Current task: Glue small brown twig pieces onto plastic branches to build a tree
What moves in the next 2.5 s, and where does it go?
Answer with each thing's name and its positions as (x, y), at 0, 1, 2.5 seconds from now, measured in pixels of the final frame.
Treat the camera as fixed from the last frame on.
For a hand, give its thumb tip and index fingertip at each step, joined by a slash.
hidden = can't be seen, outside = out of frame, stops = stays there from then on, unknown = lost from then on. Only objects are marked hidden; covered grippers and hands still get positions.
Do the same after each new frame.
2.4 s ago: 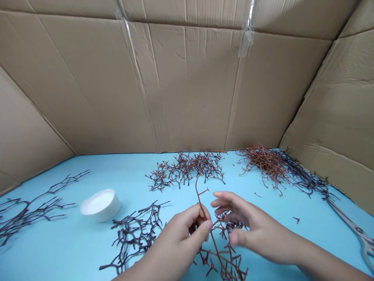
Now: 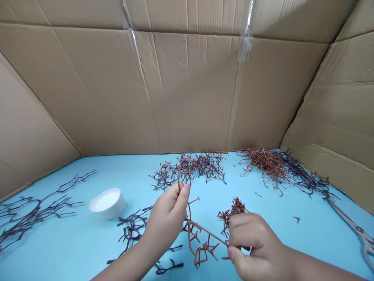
brown plastic branch: (196, 226) (196, 227) (184, 221)
left hand: (188, 185)/(183, 204) (216, 246)/(217, 265) (205, 231)/(192, 262)
right hand: (231, 251)/(246, 266) (221, 252)/(230, 261) (268, 179)/(278, 195)

